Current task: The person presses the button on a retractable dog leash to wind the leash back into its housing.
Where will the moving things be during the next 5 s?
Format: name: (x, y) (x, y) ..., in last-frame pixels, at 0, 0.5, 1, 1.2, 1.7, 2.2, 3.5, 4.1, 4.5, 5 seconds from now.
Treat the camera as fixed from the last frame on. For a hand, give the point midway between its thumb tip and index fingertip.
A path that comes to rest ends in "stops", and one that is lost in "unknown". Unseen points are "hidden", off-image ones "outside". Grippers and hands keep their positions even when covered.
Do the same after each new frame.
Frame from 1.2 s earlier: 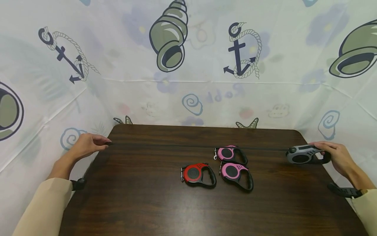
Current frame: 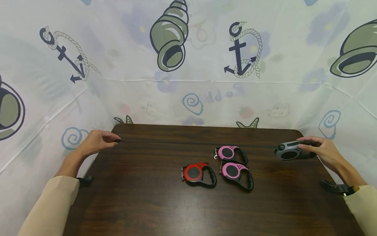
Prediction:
grey retractable dog leash: (293, 151) (287, 149) (283, 149) (281, 149) (277, 148) (273, 147) (259, 147) (251, 147) (245, 148) (240, 149)
left hand: (114, 142) (116, 141) (120, 141) (122, 141) (128, 140) (134, 141) (153, 142) (160, 142) (164, 143) (170, 144)
right hand: (293, 143) (287, 142) (282, 141) (282, 141) (277, 140) (273, 140) (259, 140) (252, 140) (247, 141) (241, 141)

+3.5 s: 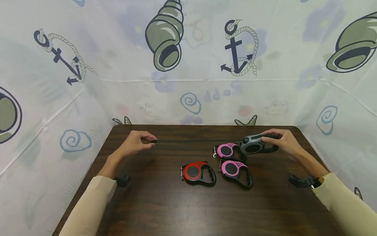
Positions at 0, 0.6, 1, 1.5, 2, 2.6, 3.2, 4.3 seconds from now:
grey retractable dog leash: (257, 144) (249, 145) (243, 146) (238, 147) (232, 147) (223, 147) (213, 148) (201, 145)
left hand: (151, 142) (158, 142) (162, 143) (168, 144) (174, 145) (180, 145) (187, 146) (181, 143)
right hand: (257, 137) (250, 138) (245, 139) (239, 140) (234, 140) (224, 141) (214, 142) (202, 137)

